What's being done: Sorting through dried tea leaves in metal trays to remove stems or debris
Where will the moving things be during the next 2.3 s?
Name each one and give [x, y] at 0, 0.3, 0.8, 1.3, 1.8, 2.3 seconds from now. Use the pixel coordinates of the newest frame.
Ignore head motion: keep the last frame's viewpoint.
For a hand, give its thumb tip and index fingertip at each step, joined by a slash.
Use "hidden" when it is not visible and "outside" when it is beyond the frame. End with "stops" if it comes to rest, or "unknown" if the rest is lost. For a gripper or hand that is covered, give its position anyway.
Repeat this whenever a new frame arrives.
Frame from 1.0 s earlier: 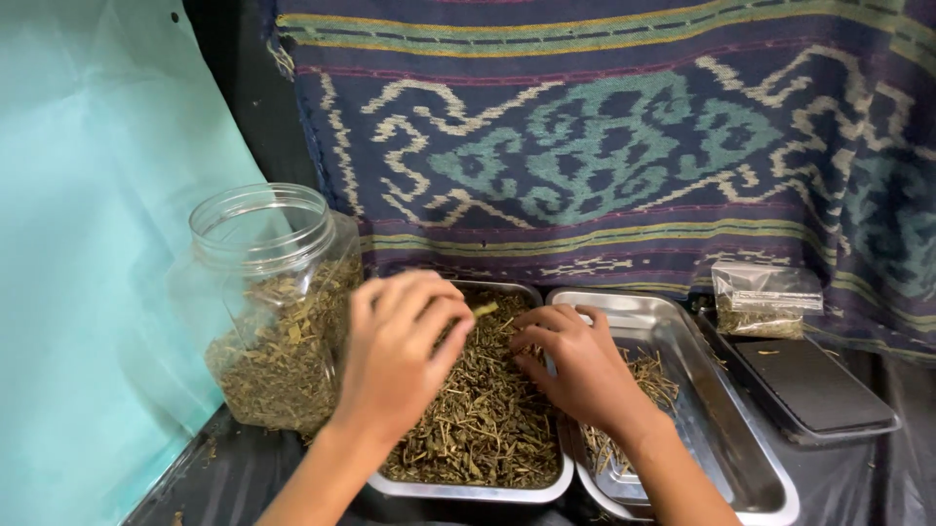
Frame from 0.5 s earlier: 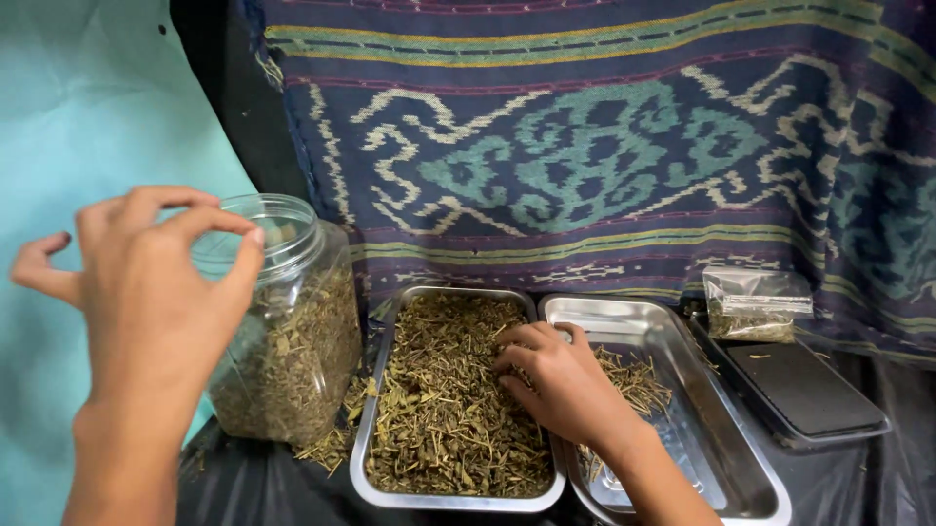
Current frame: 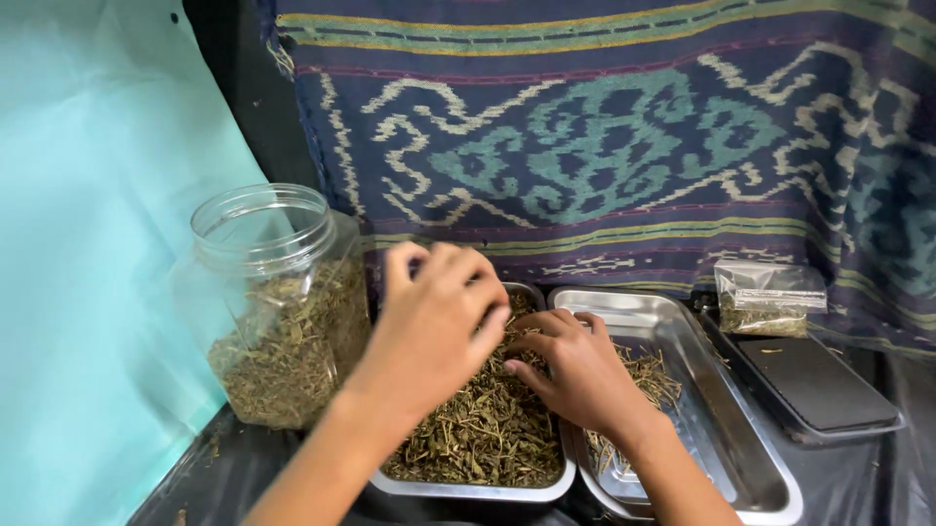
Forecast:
left hand: [509, 309]/[503, 299] [493, 366]/[502, 348] [488, 365]/[486, 361] [489, 365]/[488, 359] [493, 367]/[493, 351] [496, 374]/[493, 371]
right hand: [508, 369]/[511, 348] [511, 361]/[513, 351] [515, 360]/[516, 351] [519, 380]/[518, 367] [528, 386]/[521, 376] [528, 368]/[529, 365]

